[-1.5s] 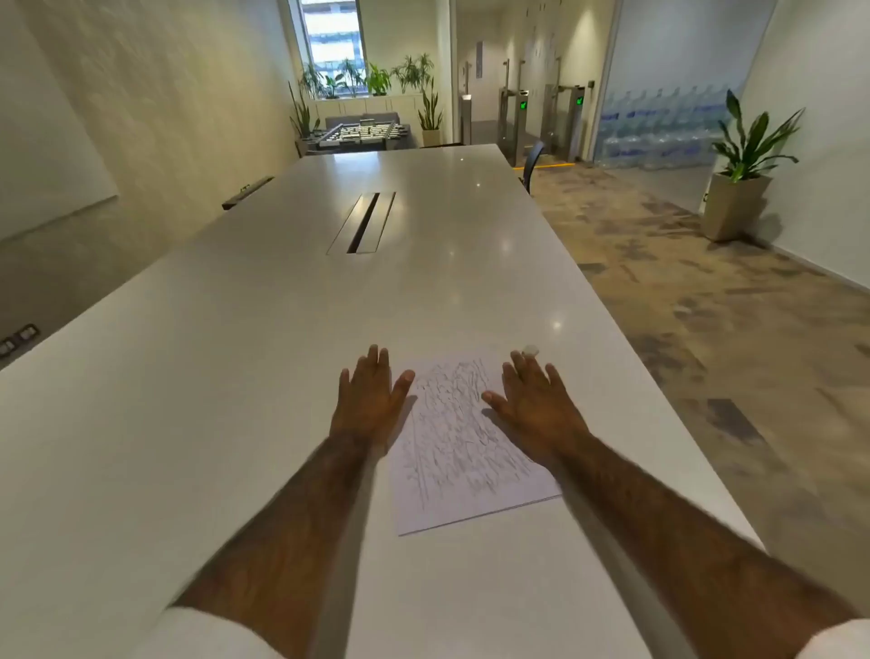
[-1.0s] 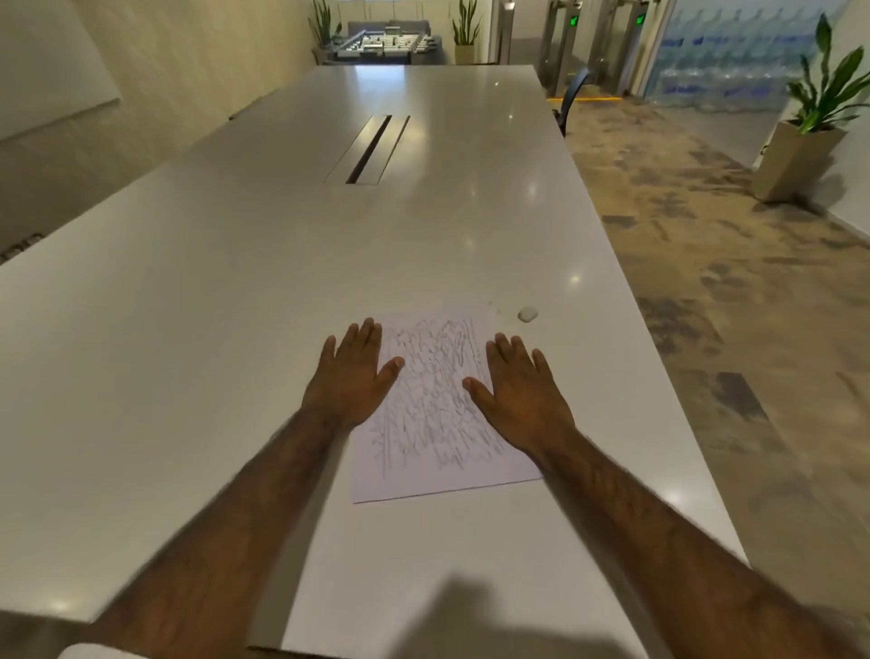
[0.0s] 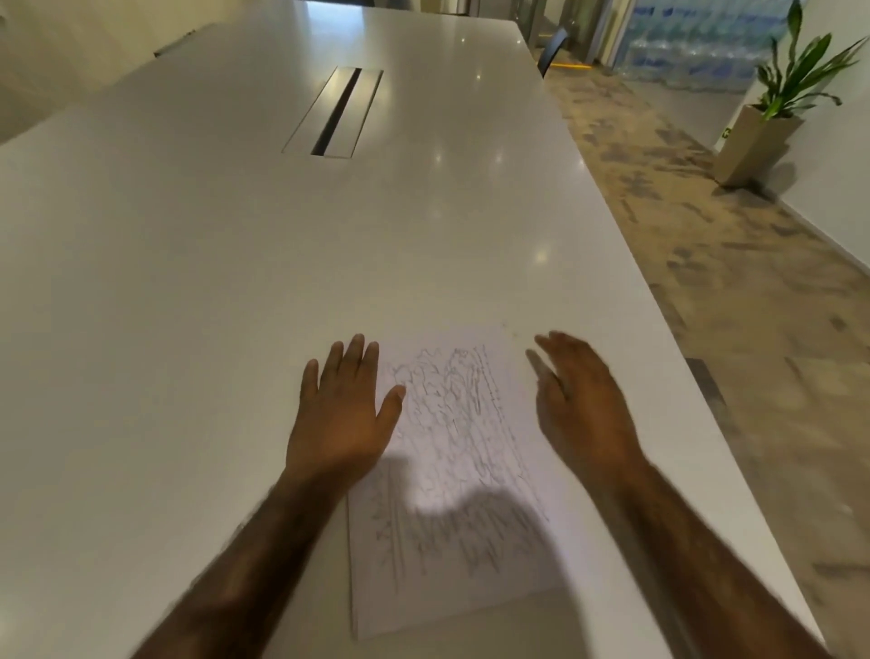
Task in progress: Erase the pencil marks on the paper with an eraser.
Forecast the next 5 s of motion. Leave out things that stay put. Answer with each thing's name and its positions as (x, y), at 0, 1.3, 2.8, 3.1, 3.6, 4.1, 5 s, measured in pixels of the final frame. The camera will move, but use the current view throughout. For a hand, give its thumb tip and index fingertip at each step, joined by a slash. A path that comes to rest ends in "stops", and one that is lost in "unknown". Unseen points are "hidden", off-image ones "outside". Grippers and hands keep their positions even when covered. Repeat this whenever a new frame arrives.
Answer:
white paper sheet with pencil scribbles: (453, 465) (447, 468) (440, 457) (435, 452) (450, 459) (458, 469) (461, 476)
small white eraser: hidden (513, 438) (549, 524) (520, 526) (539, 518) (560, 500) (522, 561)
left hand: (396, 384)/(368, 339) (460, 506)/(435, 413) (406, 403)/(379, 351) (410, 391)/(361, 339) (411, 389)/(360, 338) (479, 642)/(479, 527) (485, 649)/(450, 470)
right hand: (547, 365)/(538, 335) (508, 448)/(505, 423) (543, 531)/(541, 510) (516, 534)/(511, 528) (534, 527)/(532, 517) (554, 504)/(554, 497) (506, 583)/(502, 602)

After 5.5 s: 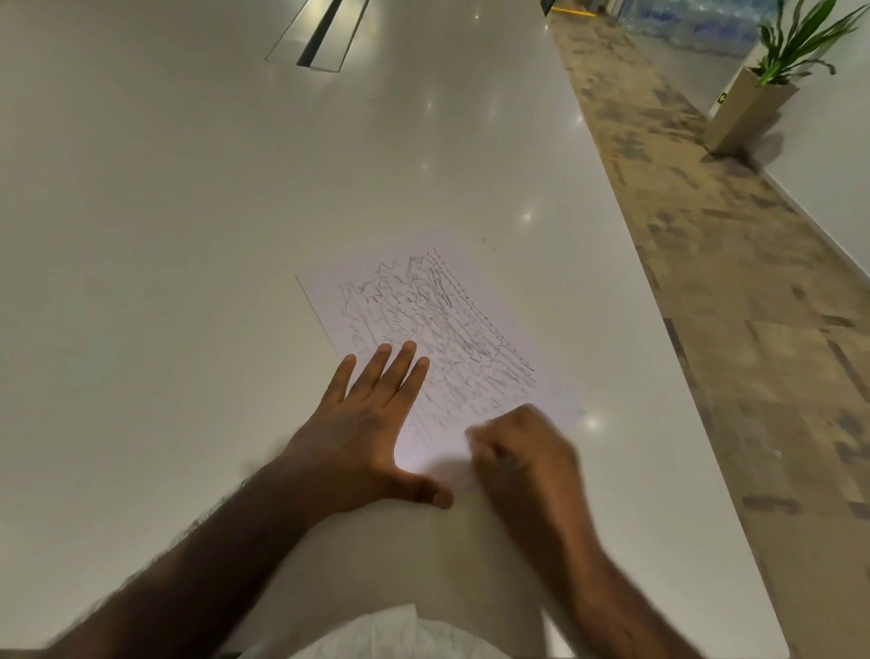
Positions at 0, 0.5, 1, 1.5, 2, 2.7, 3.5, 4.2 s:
small white eraser: (472, 436) (516, 404) (509, 415) (535, 410) (478, 445) (451, 441) (523, 394) (535, 380)
left hand: (453, 487)/(424, 348) (455, 495)/(424, 349) (457, 498)/(425, 348) (438, 482)/(441, 368) (437, 480)/(434, 359) (438, 489)/(434, 357) stops
right hand: (477, 444)/(477, 463) (506, 422)/(501, 439) (515, 426)/(503, 438) (531, 420)/(525, 411) (492, 452)/(499, 474) (489, 436)/(489, 458) (532, 405)/(528, 419) (546, 383)/(538, 390)

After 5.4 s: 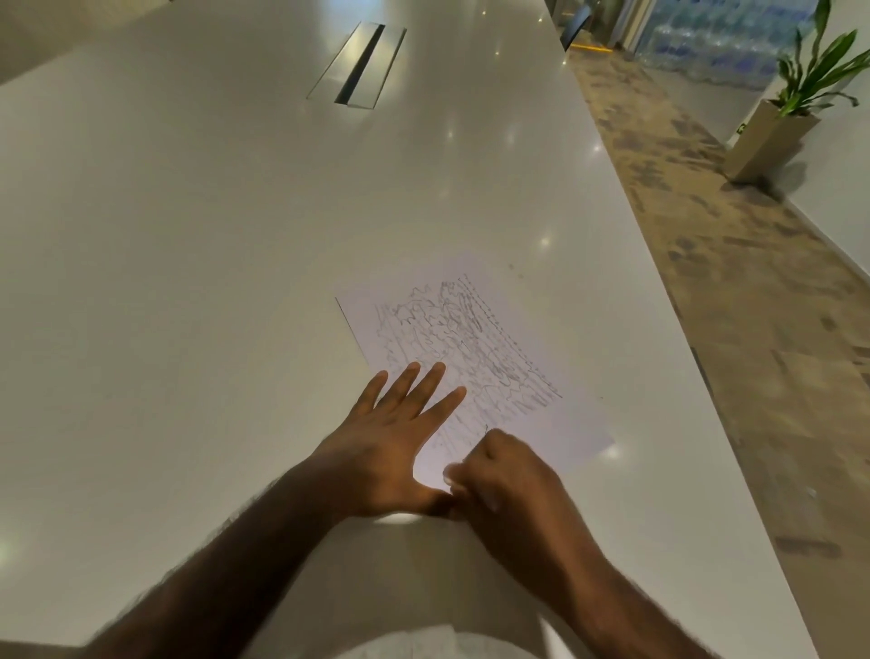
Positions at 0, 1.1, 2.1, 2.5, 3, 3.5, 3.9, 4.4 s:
small white eraser: (450, 477) (445, 471) (518, 422) (549, 426) (468, 467) (453, 458) (480, 442) (565, 394)
right hand: (459, 485)/(461, 492) (461, 471)/(464, 475) (537, 425)/(538, 451) (551, 437)/(550, 454) (475, 478)/(475, 493) (466, 468)/(467, 476) (504, 442)/(511, 461) (577, 396)/(577, 413)

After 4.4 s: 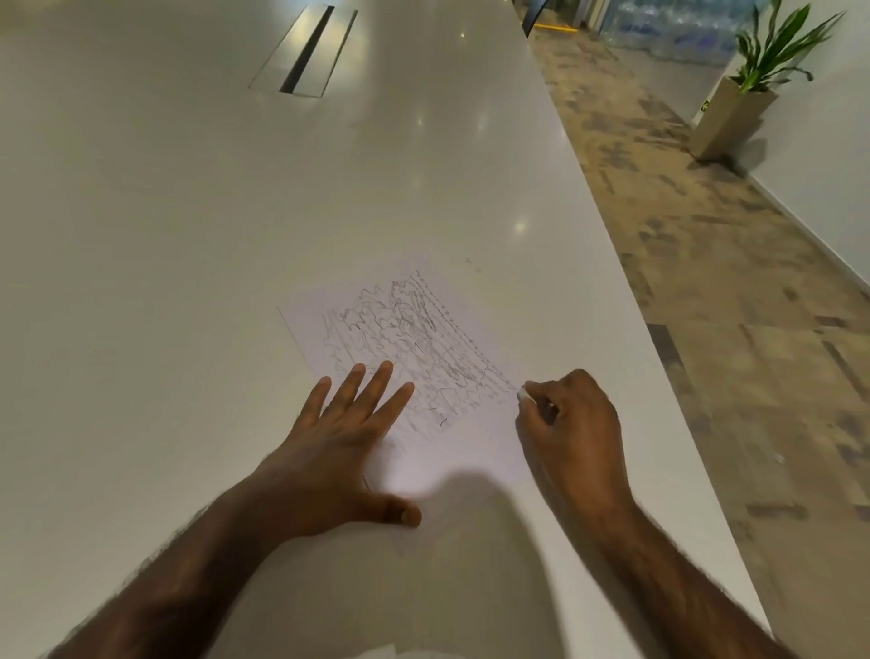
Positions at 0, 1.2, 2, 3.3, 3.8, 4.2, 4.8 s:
small white eraser: (523, 394) (502, 391) (478, 396) (519, 378) (474, 398) (456, 415) (500, 380)
right hand: (535, 396)/(535, 414) (506, 392)/(511, 416) (485, 403)/(491, 428) (532, 376)/(537, 406) (483, 400)/(485, 423) (460, 422)/(461, 443) (518, 378)/(520, 405)

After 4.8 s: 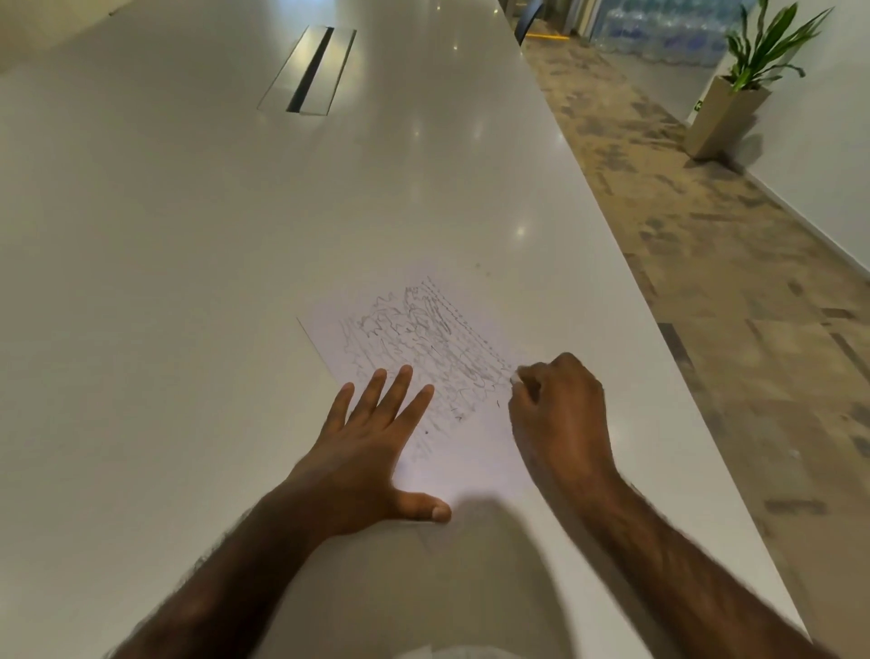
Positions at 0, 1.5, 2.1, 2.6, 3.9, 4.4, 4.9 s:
small white eraser: (517, 379) (442, 450) (426, 459) (415, 452) (466, 404) (436, 441) (439, 458)
left hand: (448, 513)/(430, 378) (446, 501)/(422, 379) (443, 499)/(414, 375) (443, 495)/(412, 374) (444, 506)/(409, 375) (438, 505)/(411, 376) (437, 501)/(410, 374)
right hand: (534, 377)/(537, 403) (448, 455)/(451, 477) (439, 452)/(434, 465) (421, 452)/(416, 462) (466, 413)/(467, 439) (446, 443)/(454, 466) (457, 448)/(452, 457)

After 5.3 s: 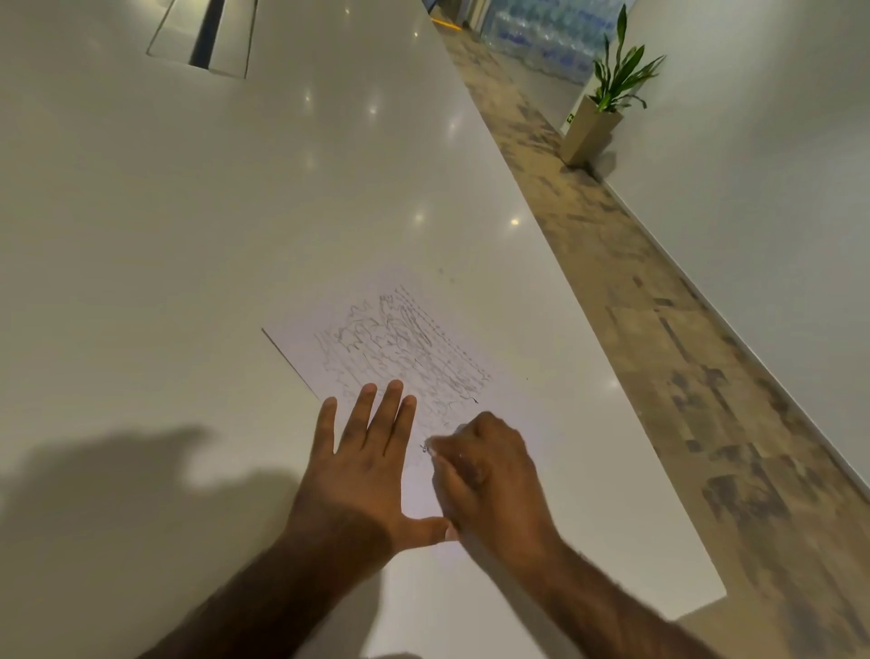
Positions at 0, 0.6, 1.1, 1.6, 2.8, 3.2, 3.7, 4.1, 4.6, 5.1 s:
small white eraser: (431, 447) (490, 372) (489, 369) (468, 381) (482, 364) (489, 357) (468, 394) (420, 463) (451, 432) (461, 416)
left hand: (461, 515)/(405, 391) (465, 521)/(410, 397) (467, 521)/(412, 393) (460, 528)/(404, 418) (464, 525)/(410, 390) (463, 524)/(406, 390) (429, 503)/(383, 369) (430, 506)/(381, 371) (443, 493)/(382, 366) (442, 493)/(383, 366)
right hand: (453, 440)/(445, 443) (496, 376)/(490, 374) (495, 369)/(489, 372) (465, 392)/(460, 392) (482, 369)/(475, 370) (494, 358)/(487, 366) (469, 397)/(466, 396) (433, 461)/(425, 459) (453, 429)/(455, 440) (471, 423)/(461, 427)

